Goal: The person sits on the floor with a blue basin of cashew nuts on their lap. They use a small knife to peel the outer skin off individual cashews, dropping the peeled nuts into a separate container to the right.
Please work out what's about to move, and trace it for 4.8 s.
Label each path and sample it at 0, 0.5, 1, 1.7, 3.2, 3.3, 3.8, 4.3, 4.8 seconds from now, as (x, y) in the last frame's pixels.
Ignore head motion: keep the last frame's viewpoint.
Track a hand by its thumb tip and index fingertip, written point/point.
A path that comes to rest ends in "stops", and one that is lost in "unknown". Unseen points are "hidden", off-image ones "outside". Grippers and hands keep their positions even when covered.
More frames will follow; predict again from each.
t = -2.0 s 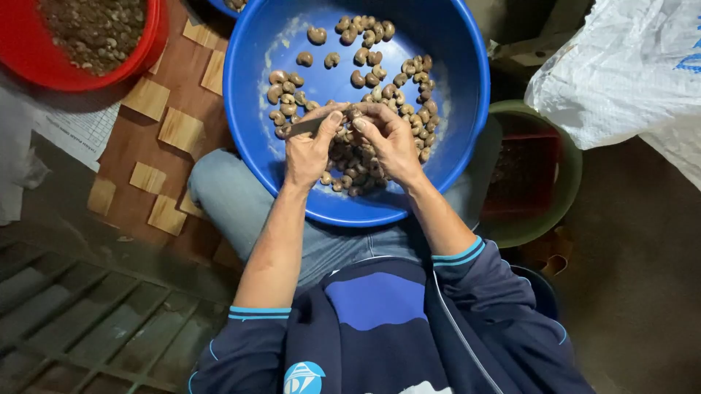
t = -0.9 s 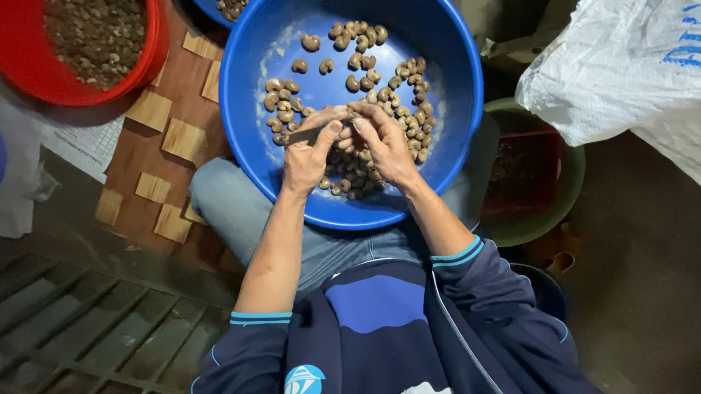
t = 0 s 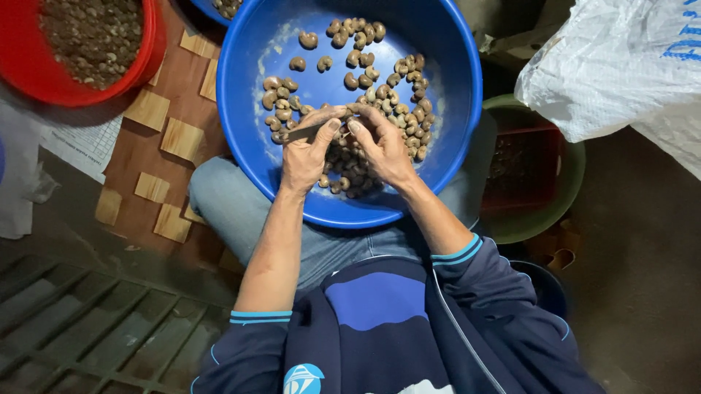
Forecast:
small flat knife: (311, 131) (311, 133) (305, 130) (298, 124) (306, 128) (307, 128) (309, 129) (308, 127) (314, 125)
left hand: (334, 121)/(343, 111) (344, 125)/(348, 115) (331, 125)/(336, 118) (313, 117)/(315, 108) (332, 119)/(336, 110) (334, 118)/(336, 109) (334, 121)/(336, 113) (329, 118)/(334, 109) (341, 117)/(345, 111)
right hand: (353, 126)/(348, 111) (363, 115)/(347, 108) (357, 117)/(343, 105) (517, 170)/(521, 154) (345, 122)/(345, 100) (345, 122)/(343, 101) (345, 122)/(342, 103) (343, 124)/(343, 100) (350, 125)/(353, 103)

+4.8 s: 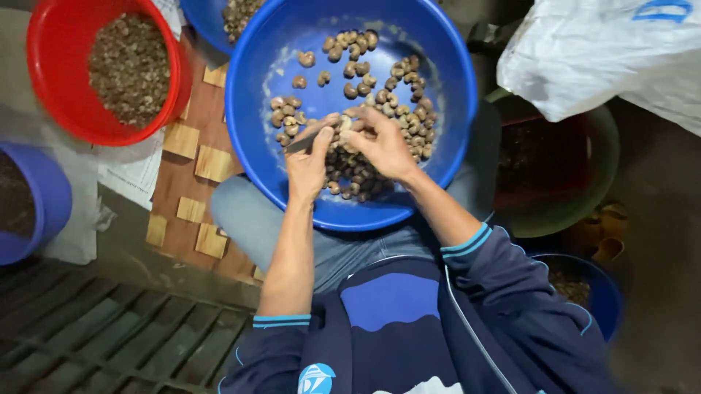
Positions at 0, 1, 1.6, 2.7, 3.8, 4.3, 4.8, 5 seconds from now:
small flat knife: (309, 140) (313, 144) (309, 146) (295, 137) (306, 137) (304, 141) (297, 140) (290, 135)
left hand: (333, 129)/(336, 122) (333, 134)/(338, 126) (331, 137)/(335, 128) (308, 124)/(312, 118) (324, 128)/(330, 119) (325, 131)/(329, 125) (317, 129)/(319, 121) (310, 125)/(311, 118)
right hand: (347, 134)/(349, 113) (339, 139)/(347, 116) (350, 132)/(344, 117) (530, 134)/(541, 130) (350, 129)/(347, 107) (339, 131)/(338, 108) stops

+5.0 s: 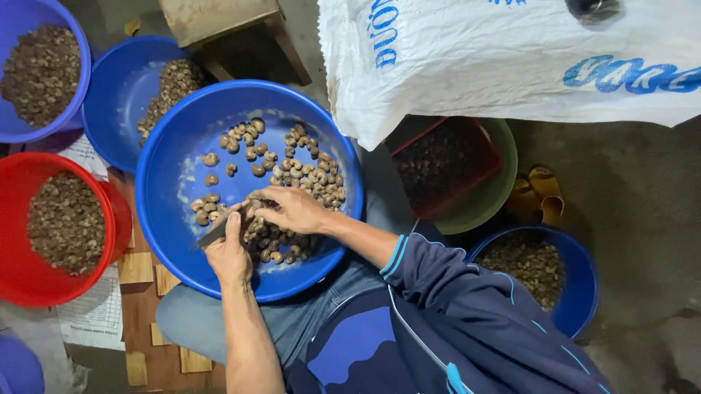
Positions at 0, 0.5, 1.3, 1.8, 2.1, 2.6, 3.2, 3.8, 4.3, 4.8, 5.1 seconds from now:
cashew nut: (254, 206) (257, 207) (257, 209) (258, 209) (257, 209) (257, 209) (262, 208) (263, 204) (276, 197) hidden hidden
left hand: (235, 214)/(236, 207) (239, 213)/(239, 207) (241, 215)/(241, 211) (243, 210)/(242, 207) (236, 214)/(238, 208) (241, 215)/(241, 210) (247, 216)/(246, 211) (249, 215)/(249, 207) (247, 213)/(250, 207) (238, 215)/(240, 210) (243, 216)/(246, 207)
right hand: (261, 211)/(252, 193) (265, 211)/(257, 191) (260, 214)/(264, 205) (261, 215)/(262, 202) (261, 217)/(265, 204) (262, 216)/(264, 202) (268, 213)/(266, 195) (267, 204)/(276, 182) (282, 198)/(274, 186) (414, 148)/(425, 133) (392, 145)/(392, 130)

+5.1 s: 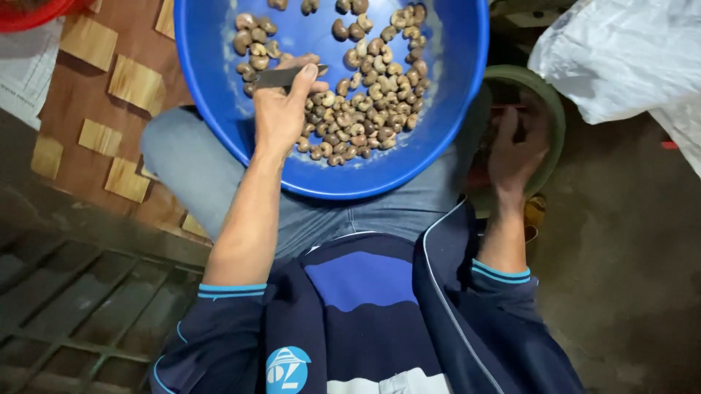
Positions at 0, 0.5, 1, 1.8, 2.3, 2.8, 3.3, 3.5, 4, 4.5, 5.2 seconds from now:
small flat knife: (288, 77) (293, 80) (296, 82) (301, 87) (302, 89) (299, 90) (300, 85) (298, 83) (299, 86) stops
left hand: (311, 73)/(315, 63) (315, 77)/(321, 68) (318, 77)/(328, 62) (326, 79)/(333, 68) (332, 83)/(336, 69) (323, 77)/(329, 64) (325, 75)/(331, 67) (321, 71)/(330, 60) (326, 75)/(332, 62) (326, 79)/(334, 62) (332, 77)/(338, 64)
right hand: (512, 113)/(522, 97) (342, 114)/(343, 103) (350, 82)/(354, 61) (351, 84)/(347, 58) (358, 73)/(350, 55) (352, 81)/(345, 60) (357, 77)/(346, 58) (359, 77)/(347, 56) (352, 83)/(342, 58) (357, 81)/(343, 54) (363, 77)/(349, 53)

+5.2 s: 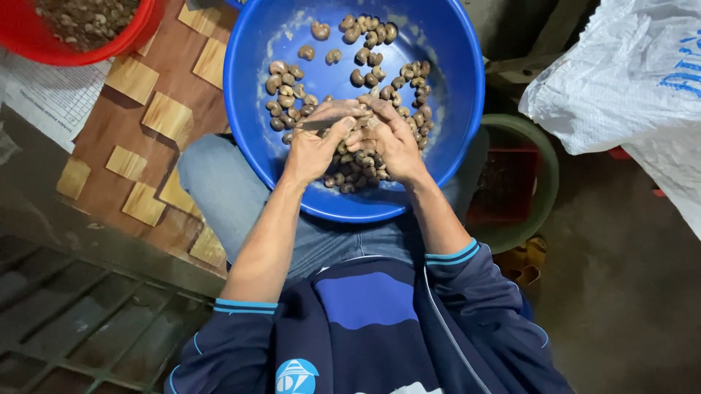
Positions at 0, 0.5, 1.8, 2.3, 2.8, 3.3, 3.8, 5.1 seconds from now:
cashew nut: hidden hidden (365, 93) (365, 108) (364, 107) (365, 112) (367, 108) (360, 117)
left hand: (352, 115)/(357, 105) (352, 115)/(356, 107) (338, 115)/(343, 108) (335, 108)/(346, 99) (350, 116)/(358, 103) (345, 116)/(353, 105) stops
right hand: (374, 117)/(362, 97) (391, 116)/(377, 98) (364, 112)/(365, 91) (365, 111)/(367, 97) (367, 115)/(363, 96) (369, 120)/(360, 95) (371, 117)/(365, 93) (361, 127)/(362, 102)

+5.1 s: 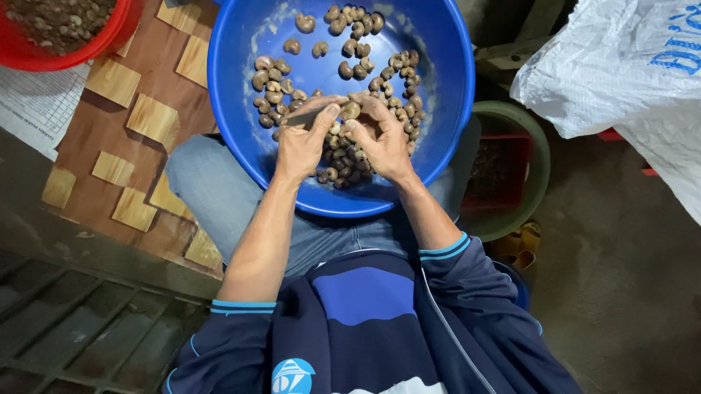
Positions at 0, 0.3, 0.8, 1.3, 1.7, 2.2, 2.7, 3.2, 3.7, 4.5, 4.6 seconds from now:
small flat knife: (312, 117) (312, 116) (317, 119) (314, 115) (315, 120) (319, 124) (321, 126) (315, 124) (314, 117) (300, 104) (303, 105)
cashew nut: (350, 111) (351, 110) (356, 109) (355, 109) (356, 109) (354, 116) (360, 114) (360, 114) (366, 108) hidden hidden
left hand: (333, 107)/(343, 98) (335, 109)/(344, 101) (341, 110)/(350, 102) (334, 107)/(344, 100) (343, 110)/(351, 101) (349, 117)/(354, 108) (346, 117)/(355, 107) (344, 112)/(350, 101) (340, 110)/(347, 101) (313, 96)/(321, 89) (317, 100)/(324, 90)
right hand: (352, 121)/(352, 95) (352, 122)/(355, 97) (359, 116)/(360, 98) (359, 117)/(361, 98) (362, 113)/(360, 95) (353, 119)/(356, 90) (357, 122)/(351, 100) (366, 119)/(354, 92) (370, 113)/(361, 92) (521, 162)/(534, 141) (522, 152)/(523, 141)

